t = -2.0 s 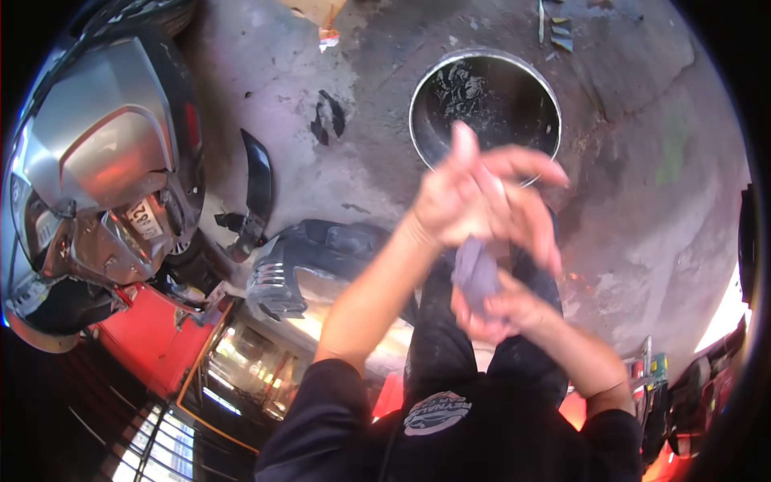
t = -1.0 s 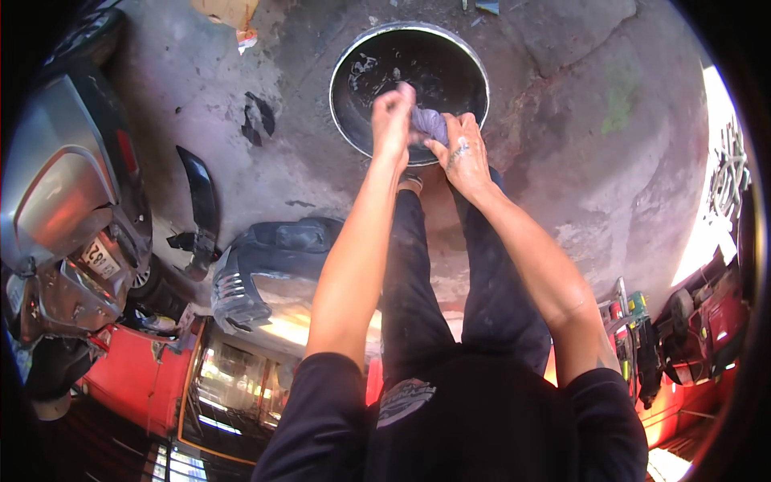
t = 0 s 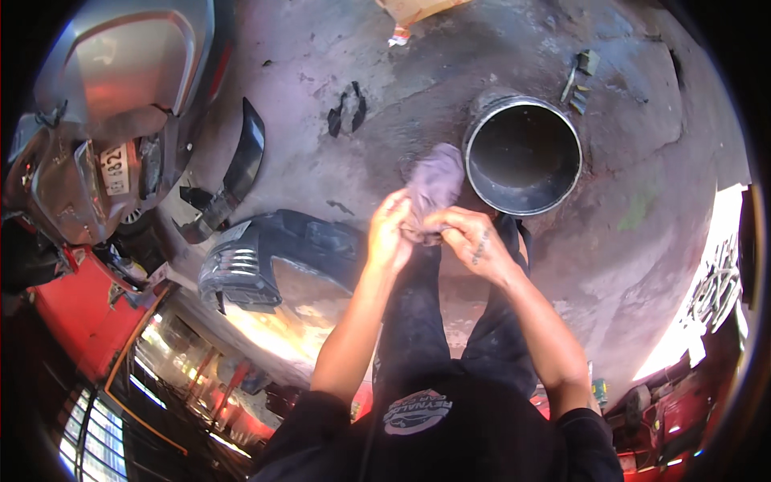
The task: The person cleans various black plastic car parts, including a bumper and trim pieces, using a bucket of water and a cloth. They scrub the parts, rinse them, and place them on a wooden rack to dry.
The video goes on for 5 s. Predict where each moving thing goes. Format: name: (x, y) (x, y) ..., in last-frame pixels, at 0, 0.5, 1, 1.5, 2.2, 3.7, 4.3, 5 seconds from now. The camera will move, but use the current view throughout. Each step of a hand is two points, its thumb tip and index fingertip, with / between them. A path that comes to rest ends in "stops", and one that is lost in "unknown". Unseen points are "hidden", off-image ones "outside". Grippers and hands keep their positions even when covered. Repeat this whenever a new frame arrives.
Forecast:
purple-grey cloth: (434, 187) (438, 203) (440, 208) (409, 120) (481, 267) (576, 410) (706, 391) (519, 320)
small ribbed black plastic piece: (359, 106) (359, 106) (366, 114) (388, 171) (438, 278) (607, 271) (545, 327) (598, 300)
left hand: (401, 198)/(411, 186) (368, 203)/(364, 198) (364, 119)/(360, 116) (382, 172)/(388, 171) (452, 221)/(453, 194) (543, 281)/(603, 225) (555, 295)/(590, 243) (528, 304)/(610, 253)
right hand: (442, 228)/(433, 221) (443, 192)/(437, 186) (445, 202)/(442, 200) (420, 123)/(423, 116) (500, 288)/(515, 258) (603, 397)/(627, 395) (641, 410)/(680, 394) (535, 342)/(549, 303)

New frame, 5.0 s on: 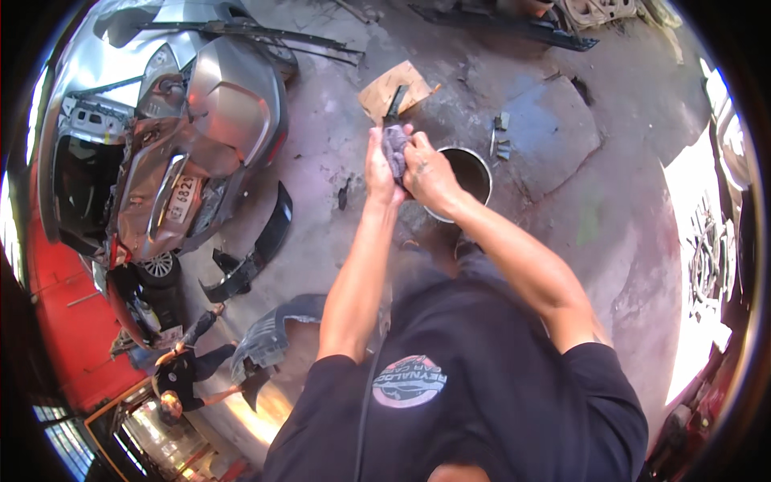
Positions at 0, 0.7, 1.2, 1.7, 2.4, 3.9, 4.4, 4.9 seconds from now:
purple-grey cloth: (395, 149) (391, 146) (413, 220) (419, 264) (345, 200) (291, 214) (298, 231) (304, 249)
small ribbed black plastic piece: (393, 118) (354, 171) (351, 231) (341, 184) (329, 212) (295, 271) (285, 250) (276, 262)
small hooked black plastic piece: (343, 195) (343, 195) (343, 195) (343, 195) (341, 216) (308, 259) (308, 254) (286, 245)
left hand: (377, 120)/(398, 116) (358, 180)/(358, 172) (352, 228)/(349, 230) (343, 194)/(337, 185) (333, 210)/(333, 207) (302, 262)/(293, 254) (293, 239)/(279, 233) (284, 253)/(271, 246)
right hand: (409, 161)/(406, 147) (395, 138)/(390, 134) (413, 207)/(407, 216) (420, 264)/(417, 261) (342, 196)/(342, 189) (290, 216)/(290, 210) (307, 238)/(299, 230) (316, 247)/(300, 236)

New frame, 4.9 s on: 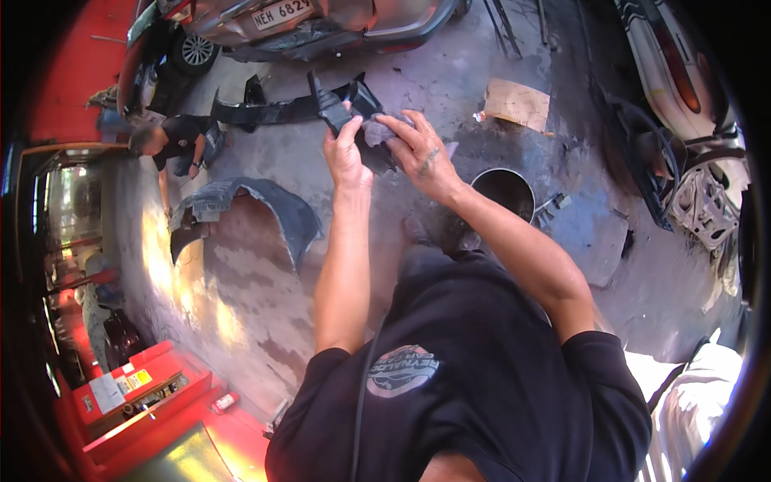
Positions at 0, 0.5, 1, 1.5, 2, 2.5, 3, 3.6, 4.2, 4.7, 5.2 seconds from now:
purple-grey cloth: (383, 133) (401, 128) (411, 130) (412, 160) (413, 159) (426, 188) (434, 186) (461, 176) (457, 141) (445, 155) (456, 157)
small ribbed black plastic piece: (339, 120) (357, 146) (385, 148) (375, 155) (376, 139) (381, 159) (370, 153) (387, 151) (401, 165) (407, 145) (416, 181)
small hooked black plastic piece: (367, 114) (390, 156) (403, 144) (404, 177) (403, 163) (395, 167) (385, 171) (405, 177) (419, 188) (432, 197) (439, 141)
left hand: (357, 119)/(346, 104) (379, 149)/(372, 125) (401, 152)/(397, 137) (398, 153)/(402, 144) (385, 144)/(400, 142) (384, 145)/(402, 145) (371, 135)/(386, 132) (400, 148)/(406, 142) (423, 179)/(420, 163) (426, 153)/(402, 139) (403, 158)/(419, 154)
right hand: (394, 141)/(392, 120) (398, 110)/(400, 105) (411, 143)/(410, 121) (423, 163)/(409, 151) (428, 175)/(414, 150) (442, 182)/(427, 169) (442, 178)/(427, 157) (475, 159)/(462, 142) (472, 118)/(466, 103) (436, 178)/(439, 170) (447, 177)/(445, 161)

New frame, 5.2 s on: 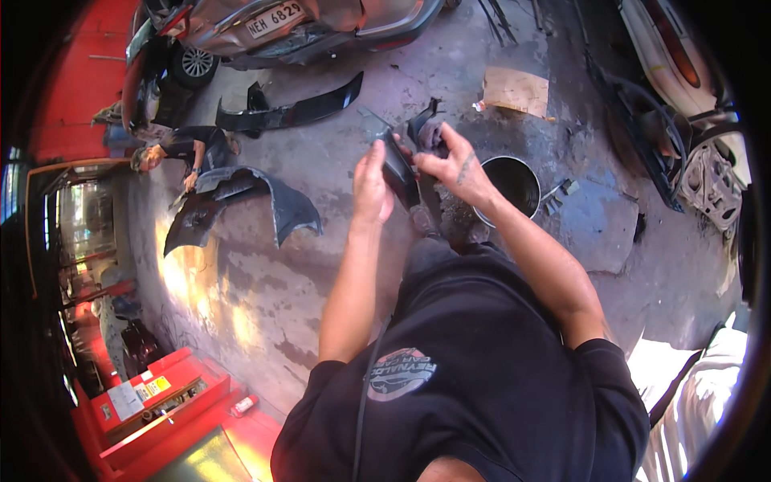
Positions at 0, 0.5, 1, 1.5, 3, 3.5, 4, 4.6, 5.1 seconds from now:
purple-grey cloth: (431, 137) (432, 138) (366, 178) (339, 192) (294, 281) (282, 352) (292, 412) (313, 424) (322, 441)
small ribbed black plastic piece: (395, 166) (380, 155) (384, 216) (352, 249) (279, 288) (298, 341) (328, 424) (328, 448) (335, 468)
small hooked black plastic piece: (420, 125) (414, 170) (388, 218) hidden hidden (279, 395) (303, 435) (308, 453) (318, 472)
left hand: (379, 144)/(397, 139) (378, 154)/(390, 142) (374, 184)/(383, 190) (303, 211)/(338, 224) (270, 294)/(279, 303) (296, 349)/(294, 347) (322, 431)/(329, 430) (325, 451)/(325, 449) (335, 470)/(333, 469)
right hand: (422, 158)/(421, 143) (435, 144)/(434, 137) (387, 184)/(371, 168) (355, 237)/(349, 235) (312, 279)/(294, 286) (286, 345)/(275, 353) (289, 409)/(284, 411) (314, 423)/(314, 425) (327, 446)/(328, 443)

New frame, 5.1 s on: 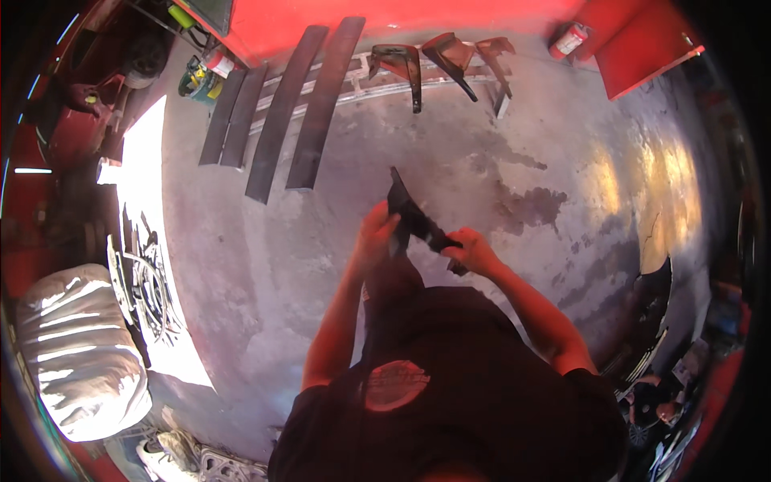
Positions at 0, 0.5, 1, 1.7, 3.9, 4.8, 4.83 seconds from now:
purple-grey cloth: (458, 263) (464, 148) (449, 102) (454, 113) outside outside outside
small ribbed black plastic piece: (399, 207) (340, 111) (353, 78) (359, 71) (353, 76) stops
small hooked black plastic piece: (434, 236) (452, 96) (434, 70) stops
long black plastic trim panel: (324, 102) (324, 102) (324, 102) (324, 102) (274, 33) (264, 30) (254, 27)
left hand: (395, 213)/(401, 206) (341, 129)/(341, 127) (349, 95)/(347, 95) (357, 87)/(352, 85) (269, 57)/(259, 59) (274, 81)/(262, 82) (268, 76)/(255, 77)
right hand: (444, 255)/(445, 244) (462, 131)/(467, 131) (444, 95)/(450, 93) (455, 110)/(460, 108) (255, 15)/(251, 4) outside outside

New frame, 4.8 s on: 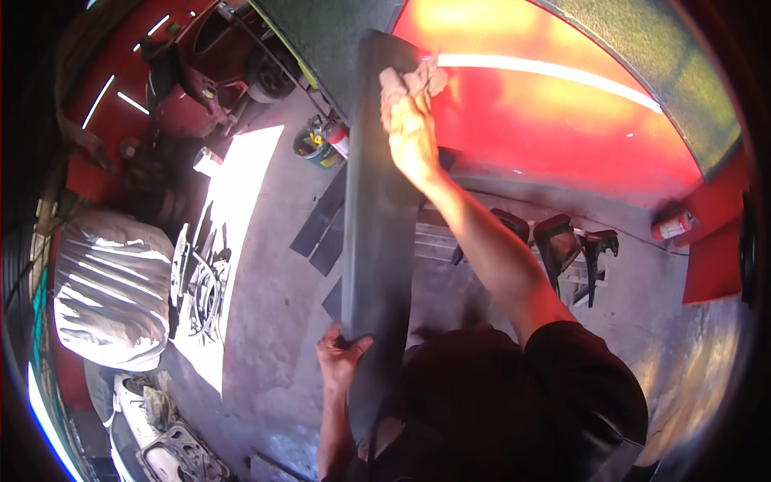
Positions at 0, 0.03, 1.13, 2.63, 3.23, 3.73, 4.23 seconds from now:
purple-grey cloth: (410, 87) (391, 112) (167, 215) (382, 223) (329, 243) (273, 283) (330, 220)
long black plastic trim panel: (378, 241) (368, 233) (231, 281) (240, 320) (227, 304) (223, 315) (231, 325)
left hand: (369, 341)/(359, 333) (364, 335)/(353, 327) (213, 286)/(207, 275) (207, 356)/(212, 327) (205, 336)/(214, 309) (231, 307)/(247, 274) (232, 333)/(245, 304)
right hand: (400, 116)/(397, 96) (386, 142)/(383, 119) (189, 232)/(168, 196) (375, 235)/(374, 231) (340, 252)/(336, 242) (284, 285)/(284, 267) (323, 231)/(326, 226)

